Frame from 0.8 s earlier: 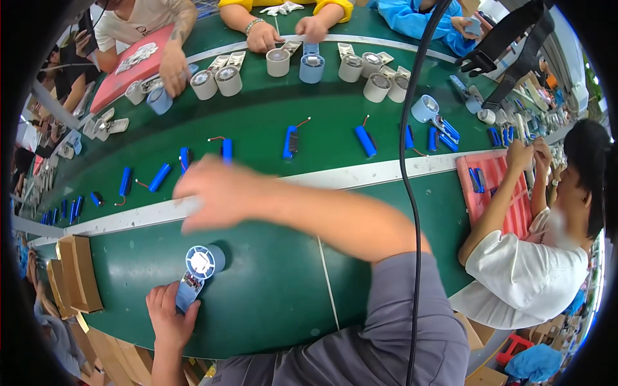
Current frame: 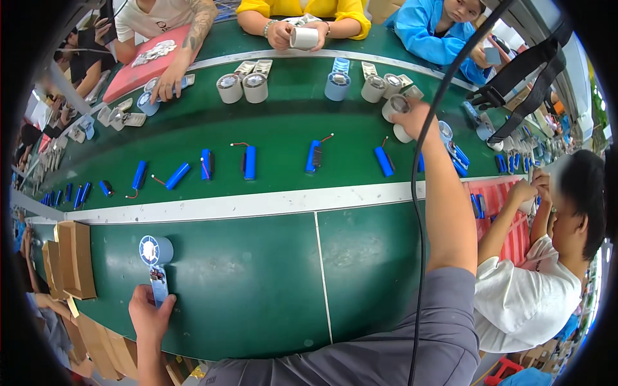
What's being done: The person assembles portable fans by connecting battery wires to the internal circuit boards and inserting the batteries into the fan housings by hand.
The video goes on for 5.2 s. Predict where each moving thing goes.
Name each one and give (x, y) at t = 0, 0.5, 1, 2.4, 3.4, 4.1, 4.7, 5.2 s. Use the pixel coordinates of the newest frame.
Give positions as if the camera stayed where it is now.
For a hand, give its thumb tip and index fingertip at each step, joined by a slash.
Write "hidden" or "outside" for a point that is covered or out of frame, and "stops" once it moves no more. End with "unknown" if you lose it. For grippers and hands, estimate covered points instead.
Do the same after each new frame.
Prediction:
light blue portable fan: (155, 261) (163, 241) (94, 207) stops
white portable fan: (396, 106) (201, 250) (90, 239) stops
white portable fan: (408, 127) (223, 285) (184, 325) (91, 266) stops
light blue portable fan: (338, 82) (338, 82) (338, 82) (326, 79) (307, 113) (308, 108) (209, 322) (123, 288)
white portable fan: (256, 85) (256, 85) (256, 85) (256, 85) (288, 84) (293, 80) (186, 299) (110, 267)
white portable fan: (373, 85) (373, 85) (373, 85) hidden (333, 109) (331, 109) (218, 287) (133, 286)
white portable fan: (392, 84) (392, 84) hidden hidden hidden hidden (222, 277) (126, 295)
left hand: (169, 301)/(154, 296) (153, 284)/(138, 271) (196, 336)/(152, 291) (130, 292)/(101, 268) (298, 125)/(296, 75) (304, 132)/(313, 98) (214, 348)/(211, 328) (135, 314)/(122, 284)
right hand: (392, 118)/(401, 103) (285, 271)/(244, 261) (193, 227)/(162, 222) (319, 90)/(333, 68) (331, 137)/(343, 100) (334, 126)/(338, 96) (259, 313)/(228, 289) (169, 308)/(146, 281)

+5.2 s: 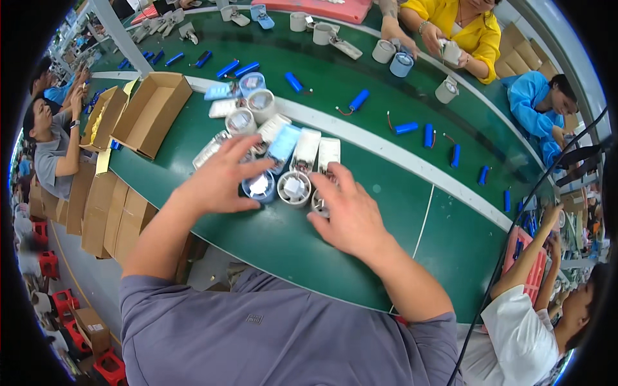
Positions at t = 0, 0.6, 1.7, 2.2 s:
light blue portable fan: (268, 169) (258, 160) stops
white portable fan: (263, 140) (241, 141) stops
white portable fan: (326, 176) (368, 261) (389, 185) (392, 171)
blue battery with wire: (455, 154) (455, 154) (441, 197) (406, 233)
left hand: (252, 204)/(272, 164) (364, 272)/(371, 260) (395, 210)/(396, 197) (400, 193)/(399, 181)
right hand: (320, 217)/(319, 178) (417, 285)/(401, 277) (456, 171)/(451, 174) (403, 199)/(398, 206)

